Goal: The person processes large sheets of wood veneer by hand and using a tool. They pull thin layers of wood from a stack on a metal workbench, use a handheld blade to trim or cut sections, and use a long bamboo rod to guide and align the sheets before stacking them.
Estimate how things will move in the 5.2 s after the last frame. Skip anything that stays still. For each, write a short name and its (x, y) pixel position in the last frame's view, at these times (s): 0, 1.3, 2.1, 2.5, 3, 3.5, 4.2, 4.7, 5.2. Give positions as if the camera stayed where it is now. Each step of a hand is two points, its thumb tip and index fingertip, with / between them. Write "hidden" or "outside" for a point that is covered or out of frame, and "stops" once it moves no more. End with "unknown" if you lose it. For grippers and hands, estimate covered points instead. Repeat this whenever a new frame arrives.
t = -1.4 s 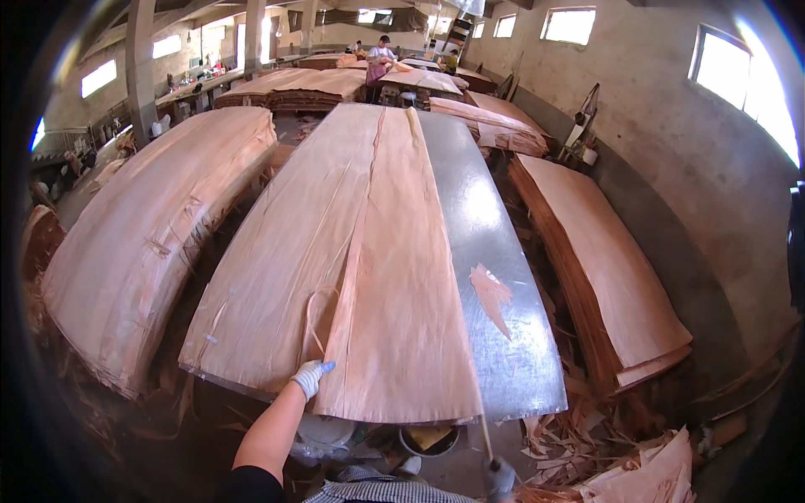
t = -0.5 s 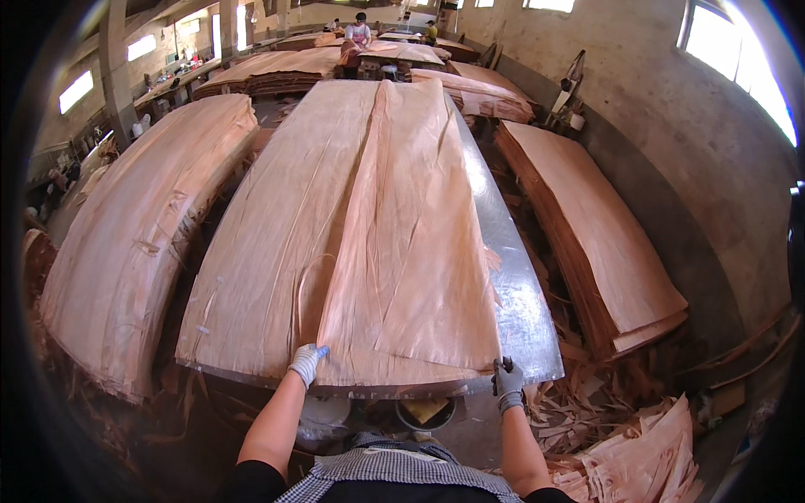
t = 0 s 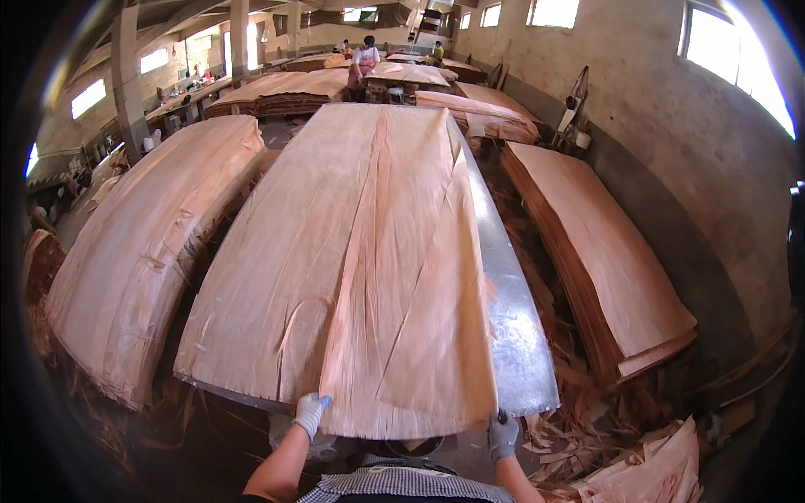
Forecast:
large wood veneer sheet: (415, 251) (425, 254) (437, 285) (438, 296) (442, 273) (440, 252) (421, 298) (426, 292) (420, 250)
long bamboo rod: hidden (495, 323) (482, 293) (468, 301) (468, 285) (455, 253) (452, 309) (449, 308) (466, 272)
small black knife: (502, 416) (506, 417) (518, 425) (485, 448) (493, 425) (482, 414) (477, 429) (478, 426) (493, 412)
left hand: (331, 399)/(330, 398) (317, 366)/(317, 366) (358, 376)/(357, 383) (336, 381)/(334, 381) (319, 378)/(314, 381) (328, 385)/(322, 384) (294, 380)/(296, 387) (305, 388)/(305, 376) (390, 409)/(384, 384)
right hand: (492, 414)/(494, 412) (498, 414)/(502, 409) (506, 421)/(508, 430) (487, 413)/(484, 415) (488, 415)/(492, 421) (474, 409)/(476, 416) (471, 423)/(470, 427) (471, 425)/(478, 422) (513, 403)/(525, 400)

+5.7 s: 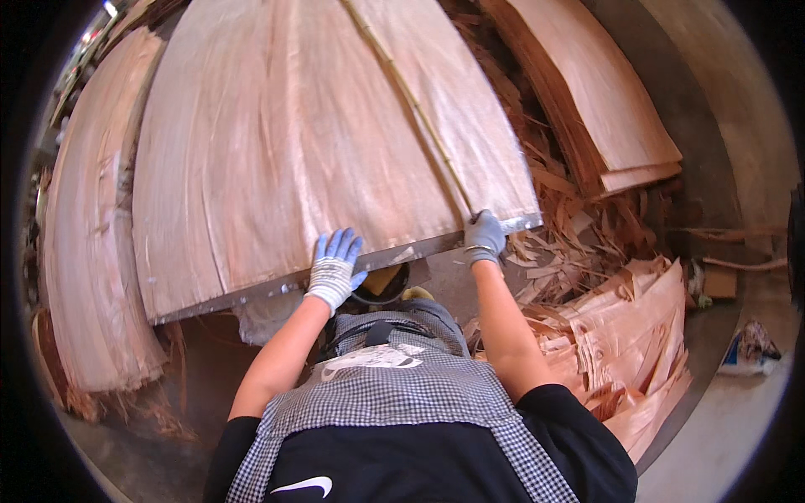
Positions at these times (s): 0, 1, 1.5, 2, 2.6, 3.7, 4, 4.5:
long bamboo rod: (409, 94) (345, 48) (388, 55) stops
small black knife: (475, 219) (401, 184) (449, 203) (449, 218) (577, 236) hidden hidden (388, 56)
left hand: (363, 274)/(358, 238) (369, 270)/(366, 235) (359, 253)/(346, 224) (331, 264)/(313, 245) (458, 193)/(448, 169) (485, 125)/(468, 116) (496, 119)/(479, 120) (463, 114)/(452, 124)
right hand: (473, 219)/(481, 220) (390, 187)/(394, 169) (438, 204)/(447, 188) (446, 218)/(451, 206) (576, 240)/(575, 234) (566, 84)/(564, 86) (499, 21)/(498, 21) (393, 57)/(390, 58)

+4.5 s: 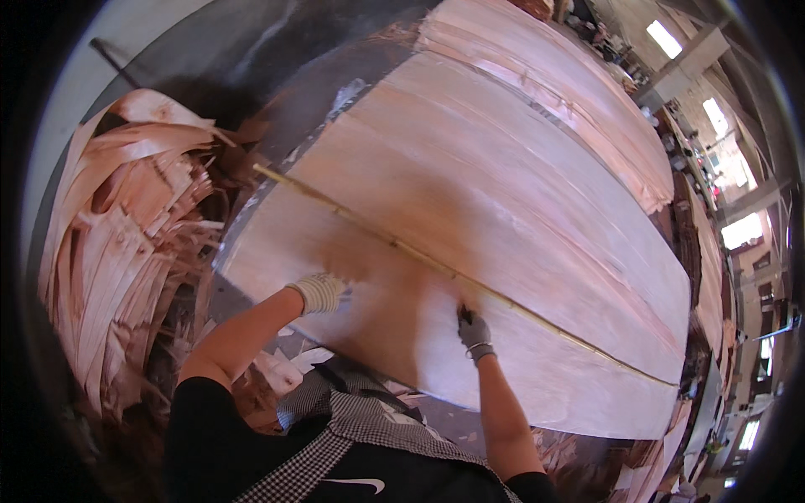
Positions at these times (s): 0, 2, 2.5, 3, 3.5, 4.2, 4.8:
small black knife: (465, 313) (482, 186) (492, 190) (601, 275) (599, 274) (641, 313) (666, 331)
left hand: (344, 303)/(346, 292) (345, 121)/(342, 112) (469, 185)/(469, 178) (451, 174)/(448, 165) (581, 276)/(581, 267) (606, 281)/(602, 275) (627, 303)/(624, 299)
right hand: (462, 316)/(464, 317) (472, 184)/(474, 184) (499, 193)/(498, 194) (601, 275)/(597, 271) (603, 275)/(599, 271) (641, 316)/(642, 314) (665, 332)/(664, 329)

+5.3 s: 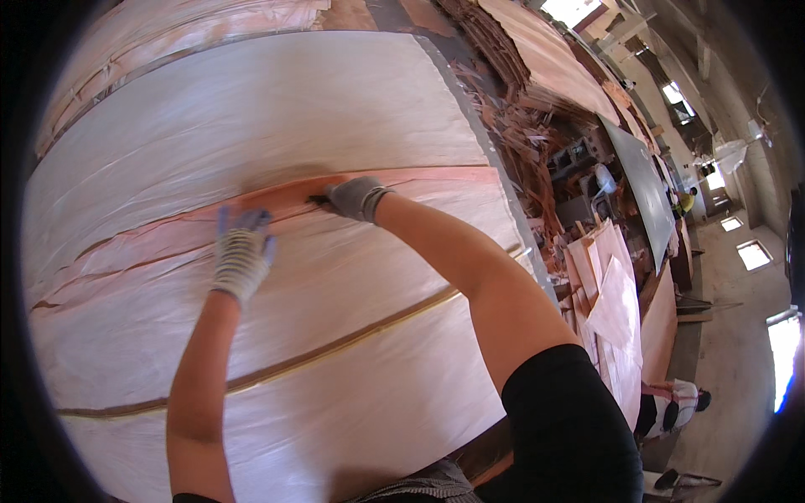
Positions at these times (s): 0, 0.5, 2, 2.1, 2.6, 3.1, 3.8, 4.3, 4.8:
small black knife: (320, 199) (467, 185) (340, 471) (305, 470) (134, 431) hidden hidden hidden hidden
long narrow veneer strip: (239, 211) (239, 211) (147, 329) (129, 385) (91, 365) hidden hidden hidden hidden
left hand: (254, 234)/(248, 217) (272, 229)/(268, 221) outside outside unknown
right hand: (323, 203)/(332, 197) (478, 191)/(482, 185) (353, 482)/(339, 480) (309, 480)/(293, 477) (94, 398)/(107, 413) unknown

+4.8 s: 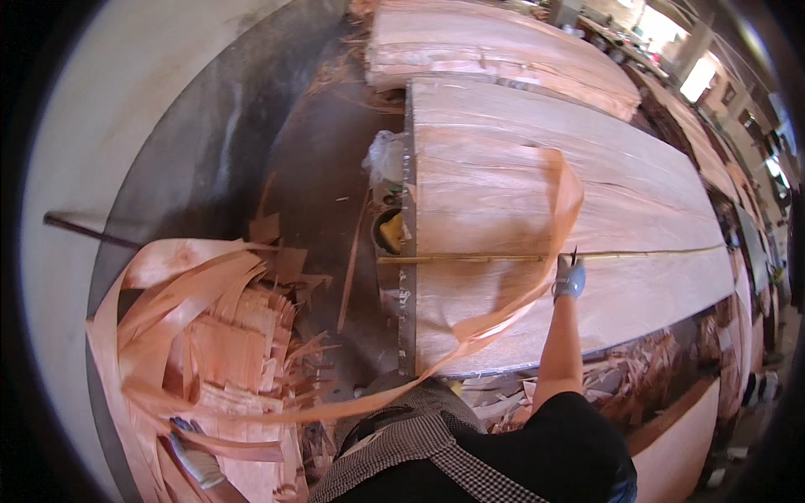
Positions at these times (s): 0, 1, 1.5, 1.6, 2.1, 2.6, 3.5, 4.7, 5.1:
small black knife: (572, 259) (458, 240) (396, 168) (378, 171) (357, 193) (368, 222) (365, 187) hidden (336, 302)
long narrow veneer strip: (465, 346) (304, 212) (241, 151) (236, 129) (324, 153) (329, 158) stops
white paper tape strip: hidden hidden hidden hidden hidden (399, 165) (373, 167) (372, 330) (344, 272)
left hand: (169, 430)/(173, 418) (277, 121)/(282, 122) (230, 67)/(230, 70) (261, 53)/(263, 53) (353, 128)/(359, 126) (382, 170)/(385, 174) (364, 172)/(368, 179) (393, 242)/(407, 248) (343, 253)/(369, 258)
right hand: (559, 257)/(579, 260) (464, 226)/(463, 219) (394, 162)/(396, 161) (376, 163)/(377, 165) (351, 187)/(353, 191) (362, 217)/(364, 215) (361, 183)/(363, 185) (326, 436)/(323, 445) (334, 297)/(340, 304)

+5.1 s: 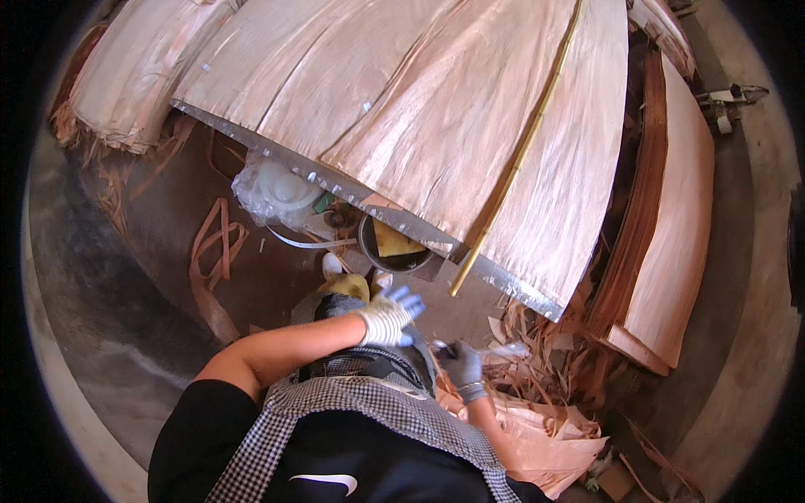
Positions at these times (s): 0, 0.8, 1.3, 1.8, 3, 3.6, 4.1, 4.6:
small black knife: (445, 352) (494, 283) (386, 157) (373, 163) (428, 86) (586, 319) (634, 333) (662, 340)
white paper tape strip: (409, 329) (413, 270) (395, 215) (389, 214) (402, 190) (500, 265) (617, 378) (648, 324)
left hand: (408, 337)/(421, 304) (408, 190)/(403, 150) (362, 195)/(353, 164) (348, 180)/(344, 153) (402, 92)/(410, 76) (417, 213)/(423, 186) (592, 269)/(600, 254) (609, 217)/(609, 203)
right hand: (440, 354)/(447, 348) (511, 246)/(510, 247) (378, 158)/(380, 162) (366, 164)/(372, 161) (424, 82)/(433, 88) (614, 293)/(613, 296) (633, 399)/(641, 392) (675, 321)/(672, 321)

